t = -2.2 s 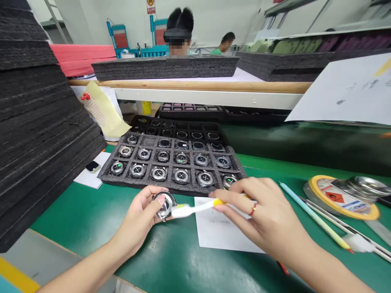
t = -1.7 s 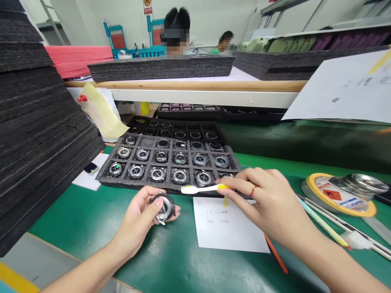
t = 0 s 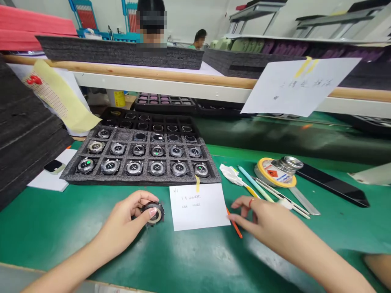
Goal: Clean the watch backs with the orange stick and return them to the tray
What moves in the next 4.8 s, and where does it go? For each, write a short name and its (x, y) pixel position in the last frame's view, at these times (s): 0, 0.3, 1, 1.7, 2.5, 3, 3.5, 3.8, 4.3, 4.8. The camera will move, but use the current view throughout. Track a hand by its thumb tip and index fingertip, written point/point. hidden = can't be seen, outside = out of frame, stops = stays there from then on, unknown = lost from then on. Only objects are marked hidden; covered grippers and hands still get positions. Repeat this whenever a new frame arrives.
round smartwatch case: (153, 212) (154, 213) (153, 209) (154, 210) (153, 210) (154, 215) (164, 194) (174, 181) (169, 184) (169, 187)
orange stick: (234, 223) (218, 219) (183, 209) (183, 216) (188, 216) (203, 206) (216, 205) (235, 188) (228, 176) (217, 180)
left hand: (157, 207)/(158, 202) (156, 206)/(163, 203) (158, 204)/(162, 199) (157, 203)/(159, 201) (156, 204)/(159, 201) (157, 203)/(156, 204) (162, 168)/(169, 176) (176, 174)/(171, 178) (169, 177)/(161, 185) (164, 173)/(162, 188)

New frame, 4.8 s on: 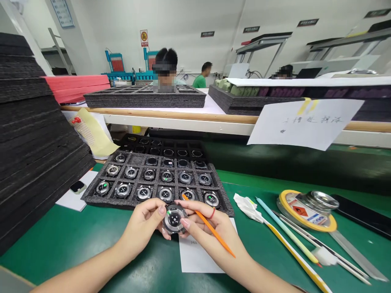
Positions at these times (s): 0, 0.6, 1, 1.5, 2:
round smartwatch case: (175, 219) (174, 217) (144, 176) (135, 155) (135, 160)
orange stick: (209, 225) (204, 223) (215, 201) stops
left hand: (170, 205)/(169, 218) (179, 213)/(175, 210) (153, 175)/(144, 170) (139, 150)/(136, 150) (134, 153)/(133, 150)
right hand: (179, 220)/(174, 204) (179, 217)/(173, 205) (198, 192)/(189, 191) stops

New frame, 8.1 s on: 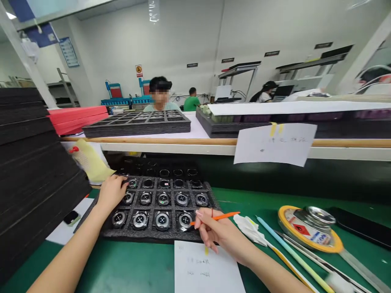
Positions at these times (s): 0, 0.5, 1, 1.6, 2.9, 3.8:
left hand: (127, 182)/(126, 179) (130, 183)/(129, 178) (130, 182)/(126, 183) (128, 180)/(125, 182) (133, 182)/(132, 179) (135, 181)/(138, 180)

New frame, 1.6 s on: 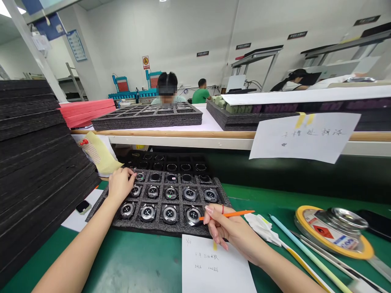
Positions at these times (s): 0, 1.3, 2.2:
left hand: (135, 173)/(132, 175) (140, 175)/(139, 172) (142, 174)/(145, 173)
right hand: (207, 204)/(206, 223) (206, 205)/(207, 223) (205, 200)/(202, 215)

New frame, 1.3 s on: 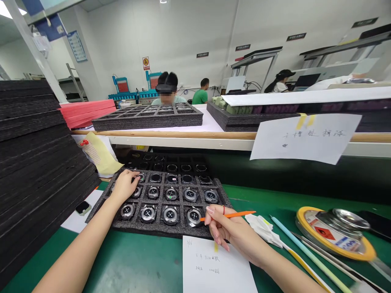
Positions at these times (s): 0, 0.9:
right hand: (207, 206)/(208, 224) (206, 201)/(203, 216)

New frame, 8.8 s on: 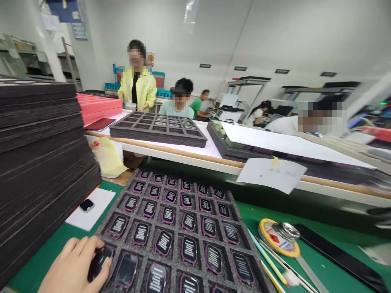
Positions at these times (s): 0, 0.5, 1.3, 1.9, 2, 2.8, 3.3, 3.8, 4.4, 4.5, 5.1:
orange stick: hidden (237, 203) (227, 198) (232, 200) (237, 200) (234, 201) (234, 209) (229, 212) (234, 209) (234, 209) (252, 225)

